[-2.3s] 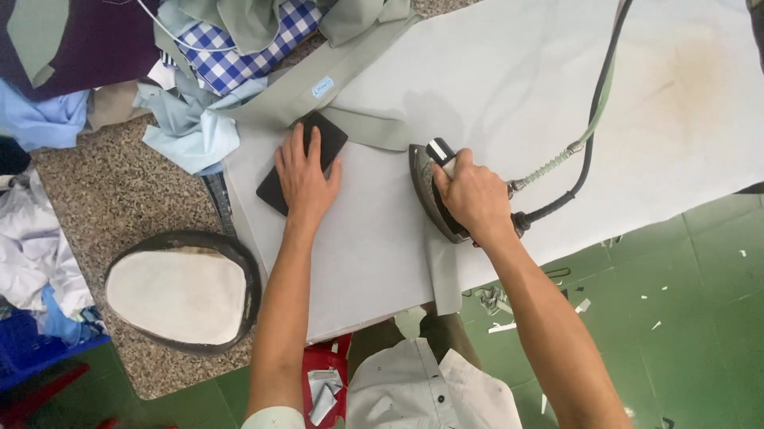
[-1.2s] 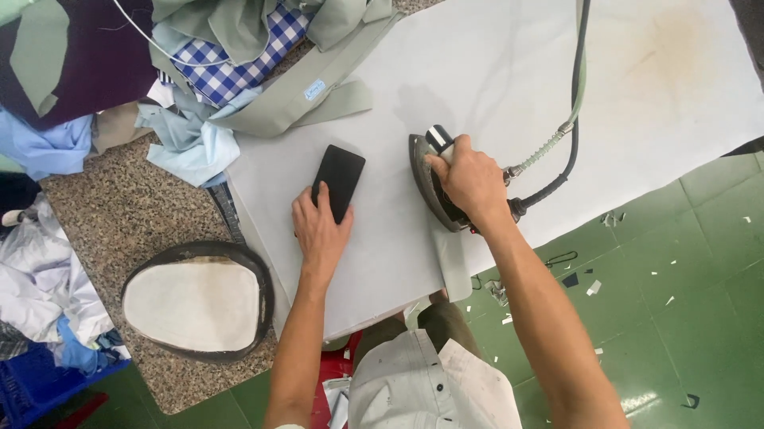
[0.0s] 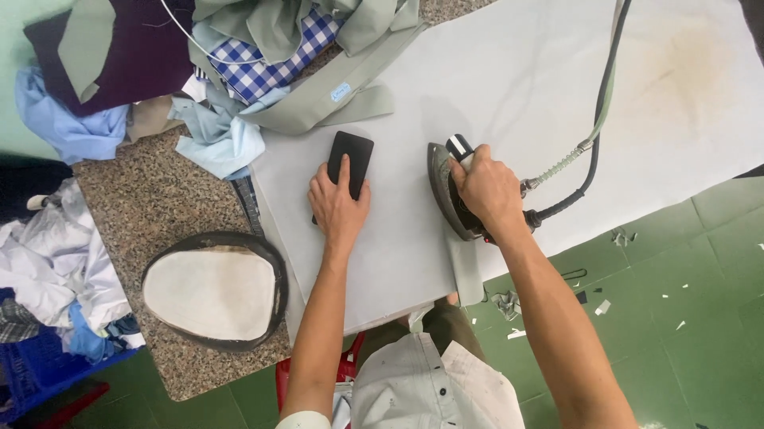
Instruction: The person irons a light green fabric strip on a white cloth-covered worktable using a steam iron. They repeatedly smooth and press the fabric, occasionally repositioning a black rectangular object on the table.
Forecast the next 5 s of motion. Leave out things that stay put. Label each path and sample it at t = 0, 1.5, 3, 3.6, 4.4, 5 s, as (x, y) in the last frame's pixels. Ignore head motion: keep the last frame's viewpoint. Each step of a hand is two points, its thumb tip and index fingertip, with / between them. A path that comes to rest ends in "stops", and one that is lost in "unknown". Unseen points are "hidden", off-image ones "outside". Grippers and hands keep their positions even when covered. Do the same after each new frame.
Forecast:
steam iron: (462, 191) (468, 192) (580, 132) (582, 123) (576, 128) (537, 192)
black rectangular block: (344, 179) (362, 202) (404, 190) (374, 178) stops
light green fabric strip: (461, 248) (461, 248) (461, 248) (461, 241) (500, 219) (496, 225)
left hand: (364, 182)/(345, 158) (388, 208)/(370, 184) (432, 198)/(425, 167) (481, 229)/(463, 204) (510, 214)/(493, 187) (476, 210)/(463, 176)
right hand: (452, 165)/(478, 168) (451, 167)/(473, 172) (565, 105)/(594, 100) (574, 99)/(598, 77) (575, 103)/(590, 89) (531, 181)/(541, 162)

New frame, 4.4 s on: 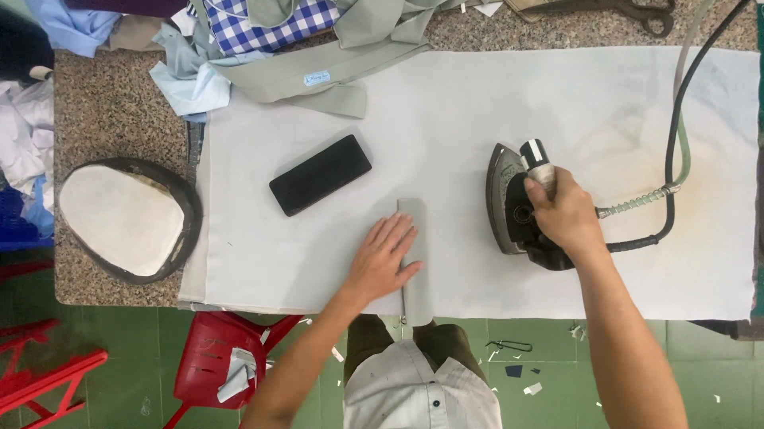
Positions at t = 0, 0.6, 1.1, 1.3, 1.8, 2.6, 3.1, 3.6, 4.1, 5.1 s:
steam iron: (524, 205) (446, 251) (442, 244) (450, 251) (449, 246) (446, 242) (448, 247) (444, 235) (434, 207) (442, 213)
left hand: (424, 262)/(418, 229) (399, 244)/(400, 206) (415, 266)/(415, 224) (411, 267)/(409, 225) (411, 264)/(410, 224) (411, 262)/(407, 224) (417, 248)/(404, 210) (419, 249)/(406, 211) (412, 244)/(404, 215) (417, 251)/(403, 224)
right hand: (529, 181)/(554, 174) (441, 238)/(466, 224) (430, 234)/(457, 230) (439, 245)/(465, 241) (438, 241)/(462, 236) (436, 236)/(461, 230) (436, 243)/(461, 236) (433, 231)/(459, 225) (424, 195)/(452, 193) (499, 247)/(470, 211)

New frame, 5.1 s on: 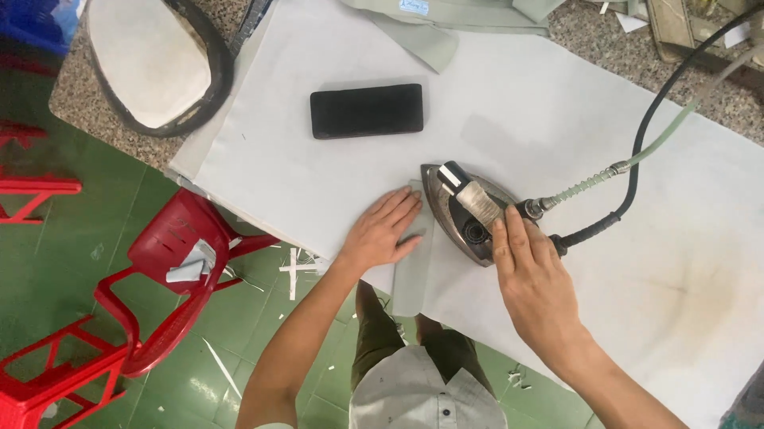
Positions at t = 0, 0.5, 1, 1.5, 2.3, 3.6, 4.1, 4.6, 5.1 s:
steam iron: (470, 212) (455, 196) (435, 215) (430, 220) (428, 219) (551, 256) (551, 258) (517, 240) (450, 221)
black rectangular block: (366, 111) (366, 111) (366, 111) (357, 126) (334, 149) (430, 220) (393, 104) stops
left hand: (423, 237)/(423, 204) (421, 237)/(418, 206) (390, 187)/(394, 163) (356, 150)/(344, 110) (334, 173)/(321, 135) (408, 237)/(449, 241) (396, 143)/(410, 114) (395, 234)/(400, 198) (401, 242)/(406, 203)
right hand: (509, 274)/(501, 225) (437, 174)/(471, 168) (434, 187)/(459, 205) (433, 194)/(455, 215) (432, 189)/(458, 207) (512, 297)/(566, 279) (558, 246)/(603, 246) (515, 233)/(543, 222) (430, 223)/(462, 215)

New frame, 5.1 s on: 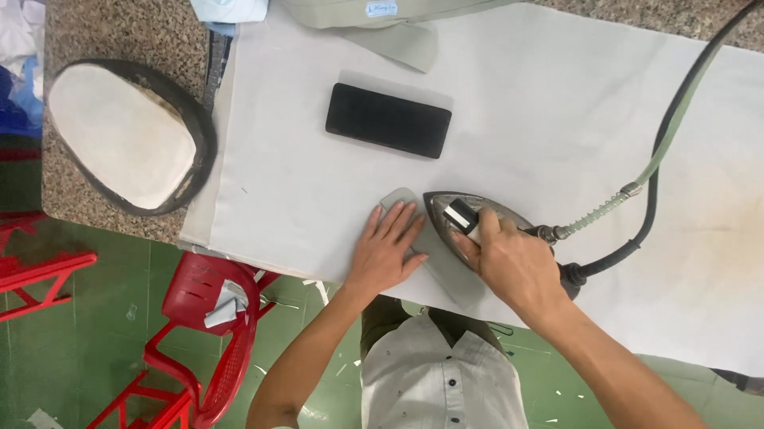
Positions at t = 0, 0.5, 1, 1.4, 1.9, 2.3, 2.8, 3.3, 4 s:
steam iron: (479, 232) (470, 229) (472, 227) (472, 228) (469, 227) (467, 227) (519, 245) (583, 248) (600, 260)
left hand: (431, 256)/(425, 217) (429, 252)/(422, 215) (429, 250)/(417, 215) (427, 250)/(414, 213) (425, 248)/(412, 214) (424, 247)/(412, 214) (420, 244)/(412, 216) (424, 233)/(416, 200) (419, 259)/(437, 230)
right hand: (460, 241)/(489, 222) (459, 237)/(484, 223) (455, 233)/(482, 219) (452, 234)/(481, 222) (449, 233)/(480, 224) (446, 229)/(478, 220) (502, 242)/(536, 232) (584, 235)/(620, 234) (591, 244)/(616, 243)

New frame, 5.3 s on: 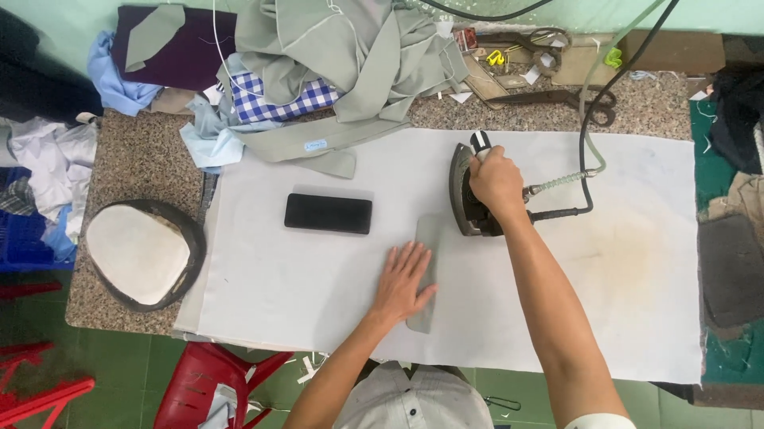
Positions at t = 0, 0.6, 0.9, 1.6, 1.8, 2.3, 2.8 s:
steam iron: (475, 191) (470, 176) (475, 188) (465, 188) (464, 188) (462, 192) (460, 193)
left hand: (437, 286)/(430, 252) (437, 287)/(443, 250) (437, 284)/(436, 249) (436, 285)/(430, 253) (437, 283)/(430, 255) (413, 303)/(410, 267) (389, 317)/(384, 283)
right hand: (475, 160)/(492, 164) (470, 142)/(487, 147) (474, 158)/(490, 162) (470, 152)/(486, 162) (471, 152)/(488, 161) (468, 158)/(482, 164) (466, 157)/(483, 163)

